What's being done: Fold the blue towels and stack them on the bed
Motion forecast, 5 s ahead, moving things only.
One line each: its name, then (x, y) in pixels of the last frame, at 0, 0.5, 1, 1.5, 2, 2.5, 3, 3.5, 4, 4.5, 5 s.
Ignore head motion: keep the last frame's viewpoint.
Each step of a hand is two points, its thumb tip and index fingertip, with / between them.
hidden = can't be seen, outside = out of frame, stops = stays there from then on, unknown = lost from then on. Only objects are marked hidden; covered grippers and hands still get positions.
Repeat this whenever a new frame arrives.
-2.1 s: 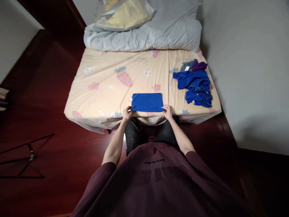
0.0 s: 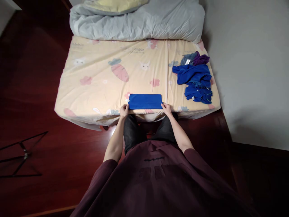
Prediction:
blue towel: (145, 102) (145, 102) (145, 102) (146, 101) (146, 104) (146, 103) (145, 105) (145, 105) (145, 105) (146, 104) (140, 100)
left hand: (129, 104)/(129, 107) (129, 105)/(129, 107) (128, 107)/(128, 106) (135, 110)/(137, 102) (133, 109)/(137, 106) (131, 105)/(131, 103) (130, 104)/(130, 103) (126, 107)/(124, 106) (144, 111)/(143, 111) unknown
right hand: (161, 104)/(162, 107) (161, 103)/(161, 107) (162, 103)/(162, 101) (157, 109)/(154, 103) (159, 108)/(156, 104) (159, 104)/(161, 104) (159, 102)/(160, 104) (160, 102)/(161, 97) (150, 108)/(150, 101) (149, 109)/(150, 101) (146, 108)/(146, 96)

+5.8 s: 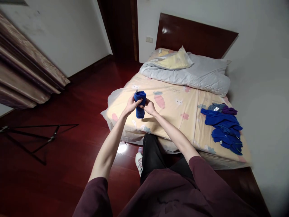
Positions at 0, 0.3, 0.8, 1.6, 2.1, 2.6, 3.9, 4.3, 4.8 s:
blue towel: (220, 119) (220, 119) (220, 119) (220, 119) (220, 119) (220, 119) (220, 121) (212, 130) (195, 145)
left hand: (142, 100)/(140, 95) (137, 112)/(134, 104) (137, 115)/(136, 111) (136, 116)/(136, 113) (135, 117)/(132, 111) (159, 161)/(161, 160) (160, 152)/(159, 152) (165, 151)/(164, 152) (185, 156)/(188, 153)
right hand: (138, 106)/(140, 102) (135, 101)/(138, 99) (135, 98)/(137, 97) (135, 102)/(137, 97) (135, 104)/(140, 95) (164, 151)/(165, 150) (216, 121)/(217, 120) (212, 146)/(210, 146) (192, 161)/(192, 159)

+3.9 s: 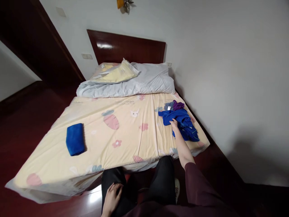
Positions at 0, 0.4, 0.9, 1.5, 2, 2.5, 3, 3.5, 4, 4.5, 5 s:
blue towel: (175, 118) (172, 129) (159, 157) (152, 173) (146, 187) (121, 199) (111, 202) (111, 182) (113, 198) (127, 135) (127, 134)
left hand: (122, 188)/(124, 188) (126, 185)/(127, 184) (148, 178)/(151, 171) (140, 191)/(147, 183) (128, 189)/(131, 187) (59, 216)/(71, 206) outside outside outside (55, 133)/(56, 132) (78, 156)/(84, 152)
right hand: (169, 121)/(170, 119) (172, 148)/(172, 147) (154, 182)/(156, 177) (149, 191)/(145, 190) (163, 185)/(164, 193) (163, 213)/outside (169, 175)/(170, 175) (182, 155)/(182, 155) (189, 158)/(189, 156) (178, 120)/(176, 118) (169, 138)/(167, 136)

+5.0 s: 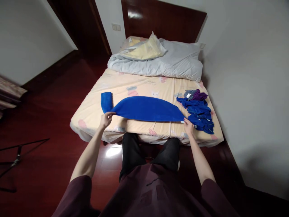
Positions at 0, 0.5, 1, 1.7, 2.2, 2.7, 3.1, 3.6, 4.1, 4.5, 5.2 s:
blue towel: (107, 102) (107, 102) (102, 101) (95, 103) stops
blue towel: (148, 109) (147, 115) (149, 117) (148, 117) (147, 115) (145, 119) (145, 119) (145, 118) stops
left hand: (112, 116)/(115, 114) (114, 115)/(116, 112) (104, 113)/(107, 110) (107, 122)/(111, 118) (110, 125)/(113, 125) (111, 114)/(113, 112) (119, 104)/(120, 102) (119, 100)/(117, 100) (125, 109)/(122, 104) (120, 129)/(116, 123) (134, 148)/(133, 143)
right hand: (185, 122)/(183, 120) (176, 132)/(177, 127) (174, 132)/(177, 126) (175, 132)/(177, 127) (180, 132)/(177, 130) (178, 119)/(178, 117) (175, 109)/(176, 108) (175, 107)/(176, 108) (165, 110)/(166, 107) (171, 126)/(172, 121) (169, 149)/(167, 147)

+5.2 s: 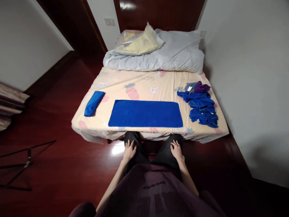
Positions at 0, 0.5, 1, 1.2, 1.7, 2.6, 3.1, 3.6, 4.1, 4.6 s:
blue towel: (146, 113) (146, 113) (146, 113) (146, 113) (146, 113) (143, 113) (142, 111) (142, 105) (147, 98) (154, 111)
left hand: (135, 146)/(134, 141) (147, 144)/(148, 141) (147, 131)/(148, 129) (147, 128)/(148, 127) (145, 126)/(147, 124) (144, 126)/(146, 124) (140, 127)/(142, 126) (120, 104)/(119, 110) (117, 78)/(115, 80) (125, 95)/(118, 95)
right hand: (172, 145)/(170, 143) (164, 149)/(163, 148) (162, 150)/(161, 149) (161, 149)/(159, 148) (151, 106)/(149, 105) (145, 102)/(147, 101) unknown

